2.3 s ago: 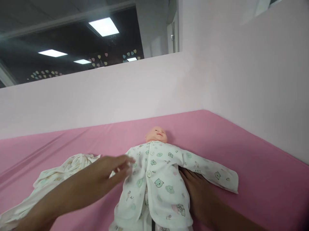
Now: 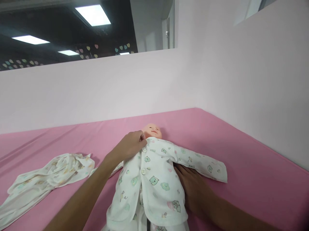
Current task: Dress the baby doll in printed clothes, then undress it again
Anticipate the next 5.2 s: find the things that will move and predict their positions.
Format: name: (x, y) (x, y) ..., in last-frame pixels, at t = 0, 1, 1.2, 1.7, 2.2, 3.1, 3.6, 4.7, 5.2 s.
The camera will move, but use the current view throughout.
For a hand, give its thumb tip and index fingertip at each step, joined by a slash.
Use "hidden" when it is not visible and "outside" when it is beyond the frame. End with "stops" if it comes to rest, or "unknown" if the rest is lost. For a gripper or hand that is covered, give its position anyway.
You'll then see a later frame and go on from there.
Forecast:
green-print buttoned baby shirt: (151, 178) (150, 178) (150, 178) (151, 179) (151, 180) (151, 179) (151, 180) (152, 181) (155, 188)
left hand: (146, 141)/(142, 144) (146, 151)/(150, 140) (143, 150)/(148, 139) (146, 152)/(152, 150) (158, 157)/(160, 162) (137, 168)/(127, 169) (140, 171)/(129, 170) (141, 167)/(136, 174) (157, 170)/(158, 174)

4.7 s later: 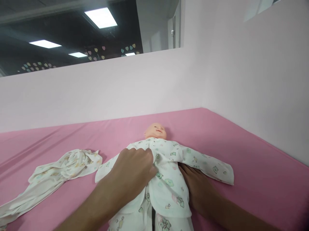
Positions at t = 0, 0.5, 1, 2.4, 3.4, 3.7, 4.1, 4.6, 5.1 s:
green-print buttoned baby shirt: (157, 179) (159, 185) (160, 176) (130, 164) (131, 163) (130, 164) (126, 159) (119, 158) (127, 160)
left hand: (146, 164)/(142, 170) (162, 167)/(163, 171) (137, 147)/(141, 147) (109, 169)/(113, 171) (117, 174)/(123, 170) (114, 180)/(122, 173) (123, 168)/(130, 163) (132, 166)/(136, 160) (126, 164)/(126, 162)

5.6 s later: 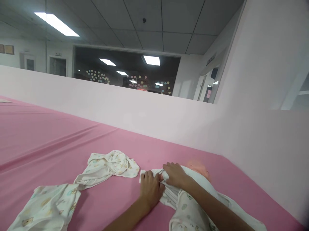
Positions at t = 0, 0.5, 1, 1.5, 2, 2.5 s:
baby doll: (196, 183) (198, 185) (194, 186) (195, 189) (190, 187) (187, 188)
green-print buttoned baby shirt: (168, 192) (171, 190) (226, 210) (233, 224) (237, 230) outside
left hand: (160, 182)/(158, 179) (158, 181)/(157, 177) (161, 186)/(162, 184) (173, 191)/(181, 193) (221, 208)/(220, 208) (221, 208)/(219, 206)
right hand: (170, 179)/(166, 171) (175, 171)/(172, 166) (162, 180)/(160, 168) (263, 227)/outside outside (261, 216)/(264, 216)

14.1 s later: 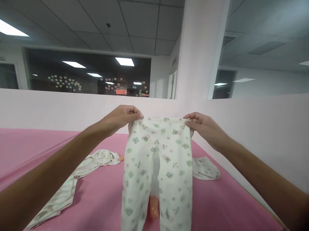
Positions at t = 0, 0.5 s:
green-print baby pants: (158, 164) (156, 192)
left hand: (146, 116)/(142, 121) (166, 140)/(166, 136)
right hand: (185, 122)/(183, 121) (164, 142)/(160, 131)

